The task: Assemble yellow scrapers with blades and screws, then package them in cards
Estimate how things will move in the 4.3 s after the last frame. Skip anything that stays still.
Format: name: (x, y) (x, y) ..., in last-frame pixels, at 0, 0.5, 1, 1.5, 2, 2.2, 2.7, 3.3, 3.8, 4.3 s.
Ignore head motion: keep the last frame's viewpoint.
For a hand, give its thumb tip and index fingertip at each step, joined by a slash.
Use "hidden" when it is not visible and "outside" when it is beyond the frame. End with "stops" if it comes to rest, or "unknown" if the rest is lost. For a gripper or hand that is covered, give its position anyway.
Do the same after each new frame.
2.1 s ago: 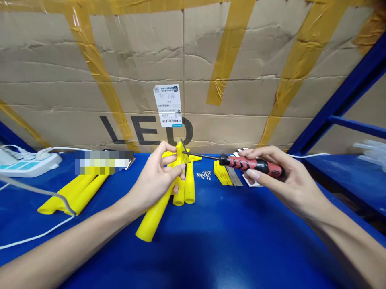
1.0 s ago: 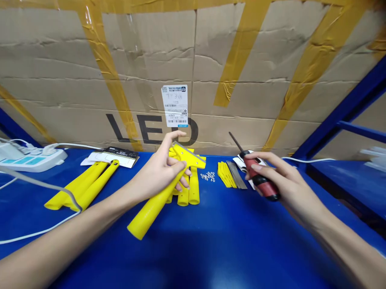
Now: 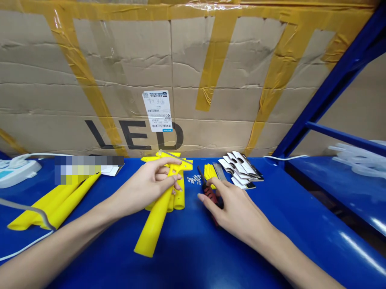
yellow scraper with blade: (159, 209) (193, 208) (205, 206) (205, 208) (177, 165) (170, 160) (169, 163) (177, 167) (181, 163) (180, 173)
red and black screwdriver: (210, 197) (213, 208) stops
black and white packaging card: hidden (251, 165) (250, 167) (259, 157) (225, 166) (217, 171) (218, 171) (205, 175) (202, 180) (190, 191)
left hand: (184, 174)/(182, 164) (209, 179)/(208, 166) (220, 179)/(218, 168) (219, 178)/(218, 167) (175, 151)/(171, 147) (165, 148)/(163, 143) (166, 152)/(163, 147) (178, 159)/(172, 145) (170, 147)/(157, 123) (165, 148)/(164, 138)
right hand: (204, 192)/(208, 193) (246, 169)/(243, 161) (249, 172)/(244, 170) (268, 167)/(258, 159) (226, 168)/(228, 178) (217, 178)/(223, 185) (216, 179)/(221, 187) (201, 193)/(219, 173) (201, 167)/(200, 167) (187, 194)/(191, 170)

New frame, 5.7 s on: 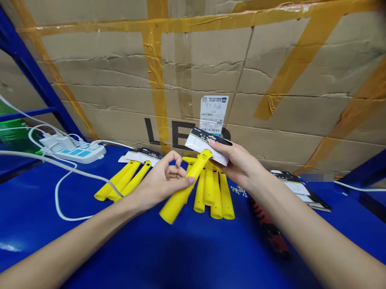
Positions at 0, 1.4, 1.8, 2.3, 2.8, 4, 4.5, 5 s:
yellow scraper with blade: (188, 182) hidden (161, 180) stops
black and white packaging card: (208, 146) (157, 159) (164, 158) stops
black and white packaging card: hidden hidden (271, 183) (271, 183) hidden (270, 180) (271, 179) (287, 180)
yellow scraper handle: (200, 193) (200, 193) (200, 193) (191, 188) (238, 175) (240, 178) (241, 178) (243, 179)
left hand: (199, 177)/(180, 168) (167, 177)/(166, 181) (198, 170)/(199, 167) (193, 173)/(193, 162) (226, 175)/(231, 163) (224, 180)/(235, 172) stops
right hand: (206, 142)/(208, 141) (180, 153)/(177, 152) (238, 164)/(234, 161) (257, 169)/(255, 166) (263, 185)/(257, 183) (293, 207)/(282, 196) (289, 185)/(268, 172) (287, 186)/(296, 180)

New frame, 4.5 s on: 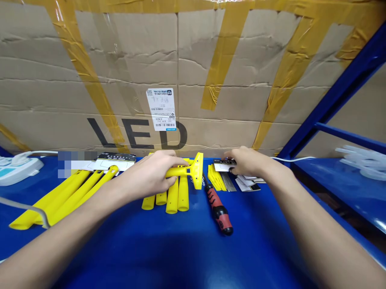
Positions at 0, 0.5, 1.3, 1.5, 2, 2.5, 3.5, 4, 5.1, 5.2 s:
black and white packaging card: (225, 165) (236, 164) hidden hidden hidden hidden hidden hidden hidden hidden
metal scraper blade: hidden hidden hidden hidden hidden (227, 166) (194, 166) (195, 168) stops
left hand: (177, 175)/(187, 165) (178, 176)/(189, 166) (178, 179)/(190, 168) (179, 179)/(189, 169) (179, 179)/(190, 168) (177, 179)/(188, 167) (170, 177)/(177, 169) (167, 177)/(177, 168) (172, 177)/(179, 166) (171, 178)/(180, 166)
right hand: (236, 169)/(222, 160) (235, 170)/(242, 163) (235, 182)/(227, 178) (235, 183)/(226, 178) (235, 182)/(225, 176) (238, 180)/(225, 167) (190, 171)/(198, 163) (188, 175)/(195, 171) (225, 178)/(215, 168) (225, 178)/(215, 167)

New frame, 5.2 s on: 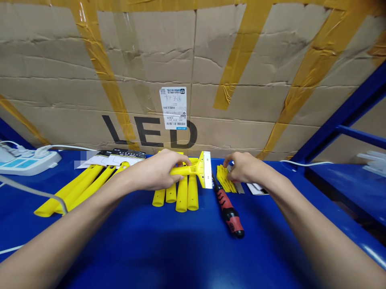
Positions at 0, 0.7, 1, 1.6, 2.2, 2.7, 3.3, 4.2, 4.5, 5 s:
yellow scraper handle: (181, 170) (182, 171) (181, 172) (180, 170) (180, 167) (182, 168) (175, 168) (165, 171) (162, 173) (161, 173)
metal scraper blade: (207, 169) (208, 171) (208, 172) (206, 170) (206, 160) (211, 166) (201, 168) (193, 174) (194, 179) (194, 177)
small yellow clamp plate: hidden (230, 170) (228, 165) (228, 147) (208, 163) (205, 166) (195, 168) (187, 174) stops
left hand: (182, 176)/(190, 165) (182, 177)/(189, 166) (182, 178)/(190, 168) (181, 176)/(189, 167) (181, 172)/(189, 161) (193, 173)/(193, 165) (193, 172)/(180, 177) (186, 177)/(176, 183) (186, 179)/(170, 184) (186, 175)/(178, 183)
right hand: (235, 179)/(224, 168) (233, 177)/(227, 171) (229, 167)/(228, 155) (217, 154)/(237, 152) (202, 166)/(216, 163) (197, 171)/(201, 166) (201, 179)/(201, 170) (202, 159)/(206, 164) (193, 168)/(193, 177) (201, 167)/(196, 172)

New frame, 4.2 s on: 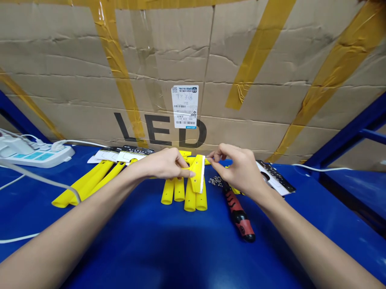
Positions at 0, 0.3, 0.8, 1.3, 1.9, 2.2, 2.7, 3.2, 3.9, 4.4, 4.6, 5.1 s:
yellow scraper handle: (175, 169) (172, 171) (172, 171) (172, 172) (172, 171) (168, 171) (165, 170) (181, 165) (191, 164) (182, 162) (176, 165) (173, 168)
metal scraper blade: (203, 173) (205, 179) (204, 177) (202, 173) (203, 173) (199, 163) (197, 161) (210, 168) (221, 165) (208, 160) (207, 157) (204, 151)
small yellow clamp plate: (197, 173) (198, 175) (197, 174) (197, 173) (197, 173) (195, 168) (193, 164) (205, 167) (216, 165) (205, 161) (203, 159) (201, 153)
left hand: (196, 177)/(185, 182) (197, 178)/(180, 182) (196, 174)/(188, 182) (194, 175)/(186, 182) (195, 176)/(185, 183) (192, 171)/(184, 179) (193, 166)/(183, 177) (202, 168)/(198, 159) (192, 170)/(215, 175) (189, 167)/(206, 169) (192, 166)/(202, 157) (193, 160)/(196, 150)
right hand: (213, 159)/(217, 164) (204, 168)/(203, 177) (212, 167)/(206, 172) (214, 179)/(215, 181) (213, 176)/(215, 176) (204, 170)/(208, 182) (207, 177)/(206, 182) (199, 169)/(207, 169) (211, 163)/(216, 166) (220, 174)/(215, 172) (222, 178)/(215, 180) (213, 164)/(217, 163)

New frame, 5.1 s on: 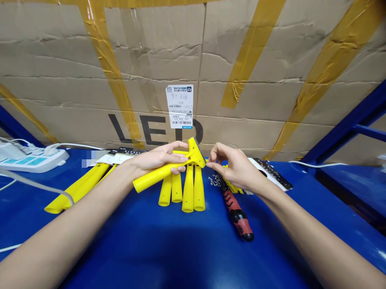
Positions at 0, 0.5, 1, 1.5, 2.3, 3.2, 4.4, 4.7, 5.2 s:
yellow scraper handle: (169, 169) (167, 172) (168, 171) (167, 173) (166, 168) (168, 173) (173, 179) (175, 179) (175, 173)
small yellow clamp plate: (197, 153) (199, 155) (200, 153) (199, 154) (197, 150) (197, 157) (209, 164) (209, 160) (203, 153)
left hand: (189, 160)/(192, 150) (190, 165)/(194, 153) (191, 163)/(195, 150) (190, 164)/(193, 151) (187, 159)/(190, 148) (190, 165)/(192, 153) (200, 176)/(203, 163) (200, 172)/(201, 160) (197, 163)/(197, 152)
right hand: (210, 163)/(214, 162) (203, 164)/(212, 159) (204, 165)/(214, 161) (203, 163)/(212, 164) (209, 161)/(215, 164) (206, 161)/(203, 161) (204, 166)/(217, 160) (205, 163)/(210, 154) (235, 175)/(230, 170)

